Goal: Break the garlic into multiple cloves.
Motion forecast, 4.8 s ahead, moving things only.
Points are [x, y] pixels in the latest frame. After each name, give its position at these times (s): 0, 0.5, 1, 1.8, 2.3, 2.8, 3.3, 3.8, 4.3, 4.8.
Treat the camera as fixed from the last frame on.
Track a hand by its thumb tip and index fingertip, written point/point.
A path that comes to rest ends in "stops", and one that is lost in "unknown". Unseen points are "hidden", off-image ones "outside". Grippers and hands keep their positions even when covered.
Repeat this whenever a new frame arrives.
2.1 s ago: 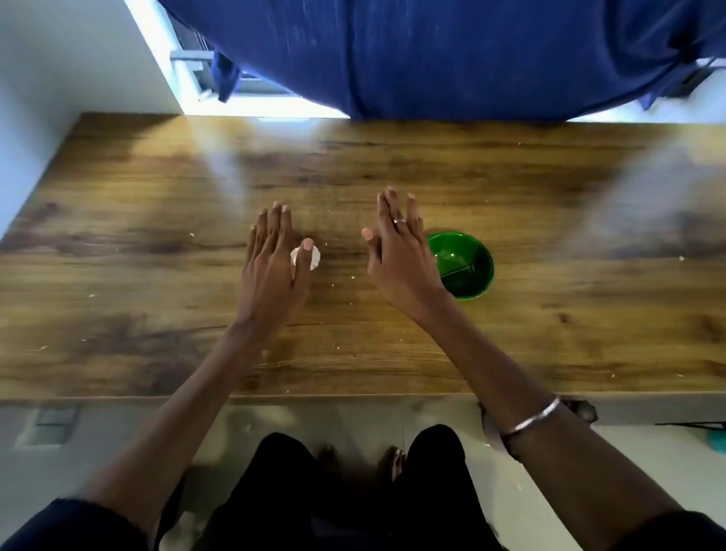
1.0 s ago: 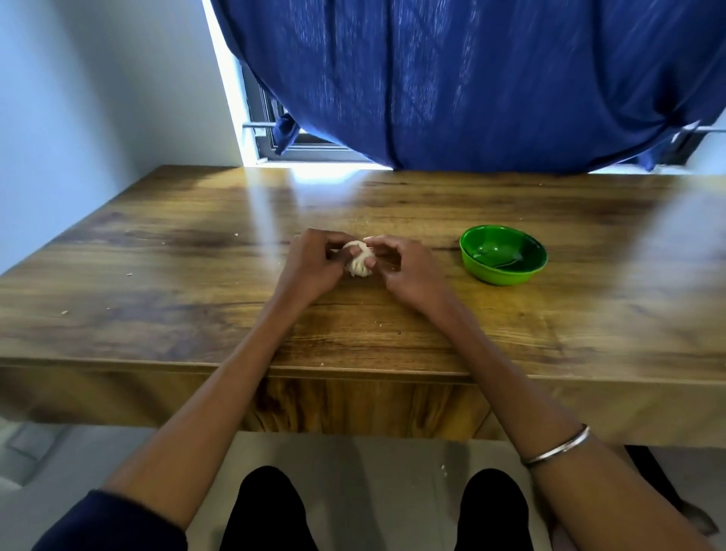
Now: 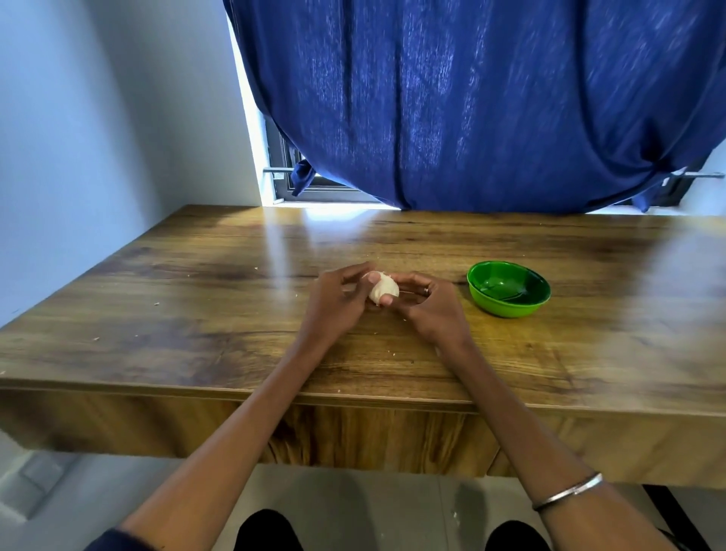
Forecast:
white garlic bulb: [383, 289] [379, 288] [376, 295] [380, 296] [387, 291] [376, 283] [371, 280] [374, 279] [375, 280] [382, 278]
left hand: [375, 277]/[377, 265] [380, 292]/[379, 280] [391, 307]/[385, 282] [382, 301]/[382, 286] [383, 299]/[390, 290] [370, 296]/[375, 285] [368, 284]/[363, 274] [369, 285]/[367, 275] [367, 288]/[371, 274] [365, 276]/[369, 265]
right hand: [380, 303]/[387, 278] [385, 293]/[382, 271] [384, 291]/[382, 284] [382, 283]/[376, 283] [387, 281]/[380, 276] [413, 283]/[408, 267] [400, 274]/[395, 270] [367, 281]/[373, 264] [384, 275]/[379, 271] [392, 272]/[380, 279]

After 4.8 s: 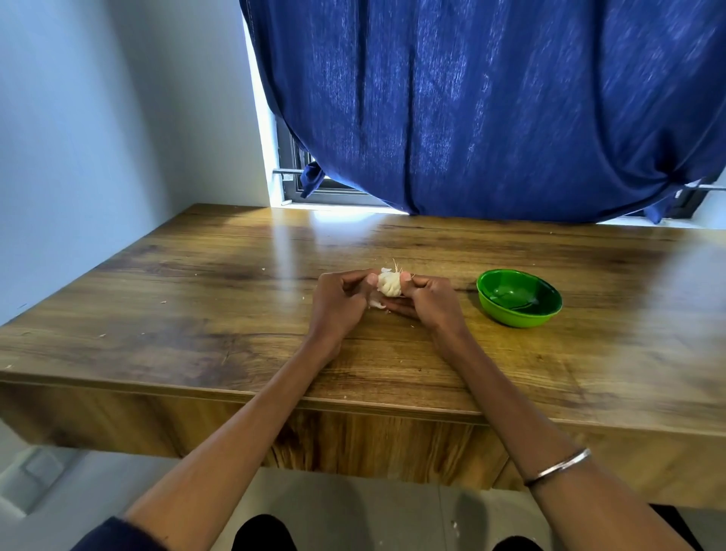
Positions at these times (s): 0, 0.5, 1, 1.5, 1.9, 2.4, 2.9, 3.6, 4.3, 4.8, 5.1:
white garlic bulb: [390, 283] [388, 285] [390, 280] [389, 284] [390, 283] [386, 279] [388, 286] [385, 281] [376, 281] [377, 278] [382, 278]
left hand: [373, 281]/[377, 269] [376, 287]/[374, 273] [385, 284]/[381, 267] [380, 287]/[381, 273] [370, 283]/[378, 277] [383, 285]/[378, 266] [371, 283]/[368, 271] [387, 286]/[379, 269] [374, 286]/[368, 271] stops
right hand: [401, 277]/[388, 284] [373, 288]/[376, 283] [381, 284]/[386, 283] [375, 287]/[376, 280] [386, 290]/[380, 276] [383, 285]/[379, 270] [379, 285]/[389, 273] [387, 290]/[389, 271] [397, 290]/[390, 272] [383, 284]/[388, 272] [385, 288]/[391, 273]

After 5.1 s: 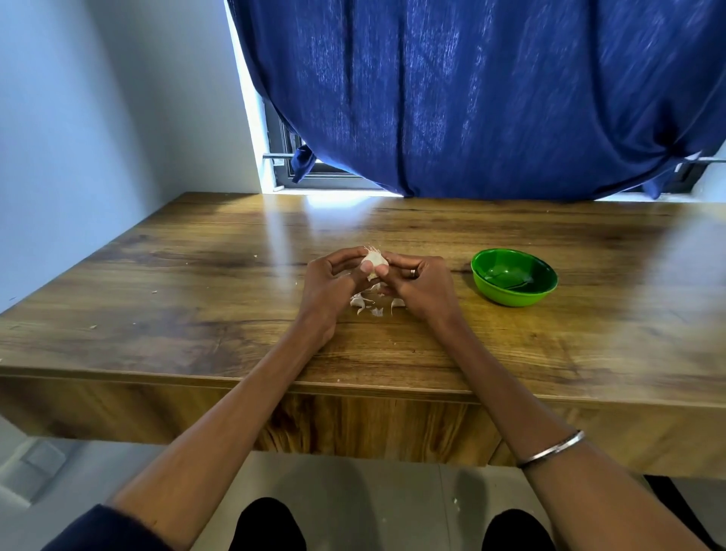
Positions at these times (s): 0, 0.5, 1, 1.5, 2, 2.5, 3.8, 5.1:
right hand: [378, 271]/[383, 255] [378, 273]/[380, 248] [391, 269]/[381, 248] [376, 264]/[380, 246] [385, 266]/[382, 251] [386, 259]/[378, 242] [379, 261]/[379, 245] [395, 258]/[383, 249]

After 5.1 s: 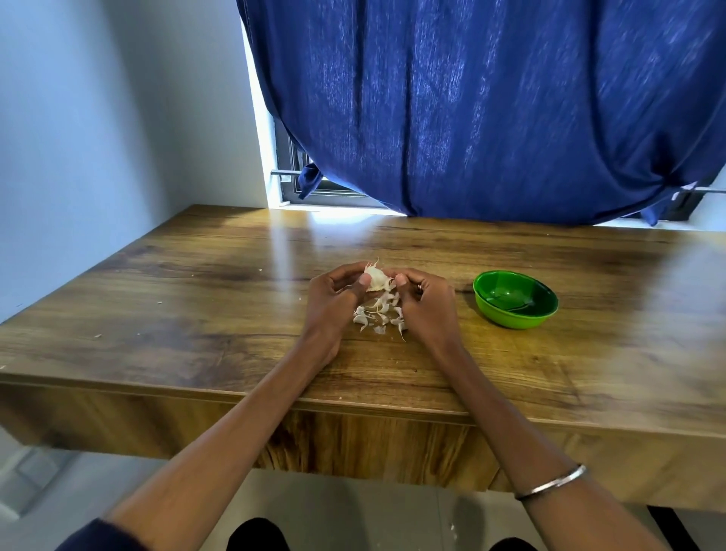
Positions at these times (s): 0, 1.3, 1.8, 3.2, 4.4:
left hand: [368, 279]/[372, 267] [389, 289]/[379, 281] [383, 282]/[379, 276] [383, 281]/[397, 287] [377, 266]/[389, 301]
right hand: [399, 277]/[387, 268] [385, 285]/[373, 264] [388, 276]/[377, 260] [391, 279]/[371, 274] [389, 286]/[374, 260]

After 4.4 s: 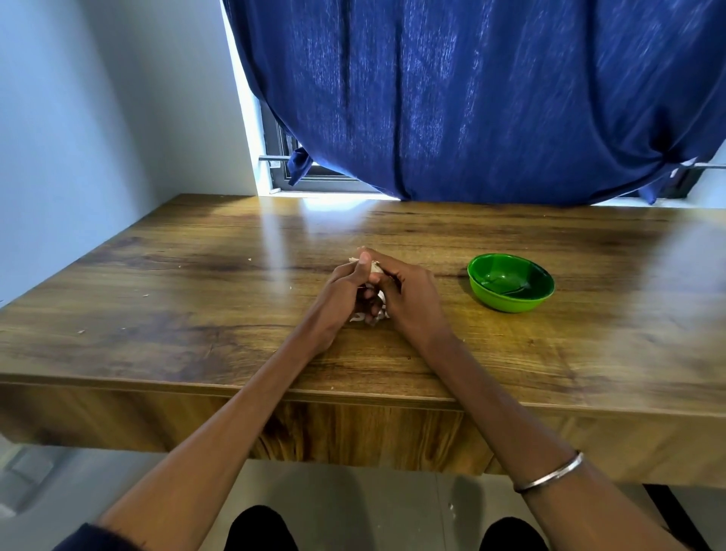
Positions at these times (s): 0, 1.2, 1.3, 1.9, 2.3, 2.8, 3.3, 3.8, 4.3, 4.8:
left hand: [368, 252]/[381, 288] [364, 251]/[387, 281] [366, 251]/[389, 284] [358, 247]/[375, 290] [372, 254]/[373, 298] [376, 252]/[379, 295] [365, 253]/[377, 287] [376, 257]/[378, 242] [378, 271]/[368, 263] [368, 265]/[368, 256]
right hand: [381, 272]/[365, 246] [366, 264]/[364, 249] [372, 265]/[368, 251] [380, 275]/[367, 248] [380, 261]/[366, 252] [389, 262]/[365, 261] [390, 265]/[371, 240] [374, 259]/[378, 249] [369, 262]/[368, 248] [382, 259]/[377, 244]

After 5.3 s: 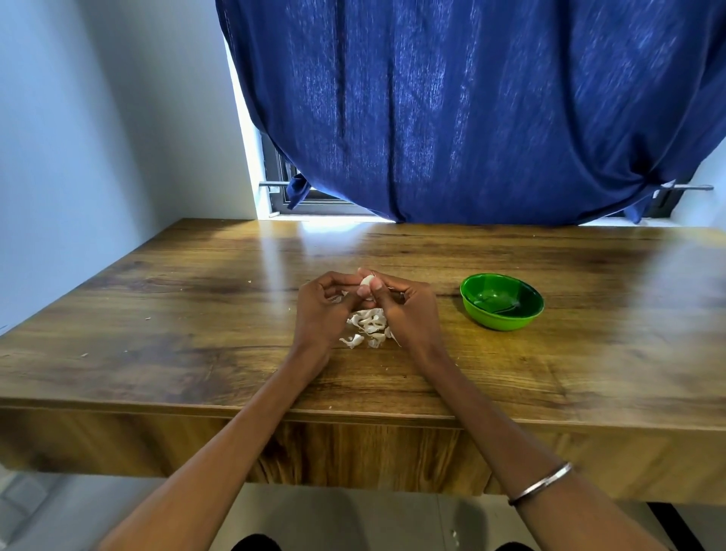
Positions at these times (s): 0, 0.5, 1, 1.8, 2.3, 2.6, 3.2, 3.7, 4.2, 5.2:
left hand: [370, 288]/[363, 282] [375, 283]/[382, 301] [365, 278]/[379, 304] [358, 276]/[379, 312] [378, 284]/[382, 298] [373, 285]/[386, 298] [369, 285]/[378, 315] [376, 283]/[386, 295] [358, 282]/[371, 311] [361, 283]/[372, 307]
right hand: [371, 280]/[367, 270] [373, 280]/[362, 273] [374, 280]/[354, 276] [383, 278]/[360, 272] [374, 282]/[372, 272] [373, 282]/[368, 269] [386, 282]/[363, 278] [374, 282]/[373, 274] stops

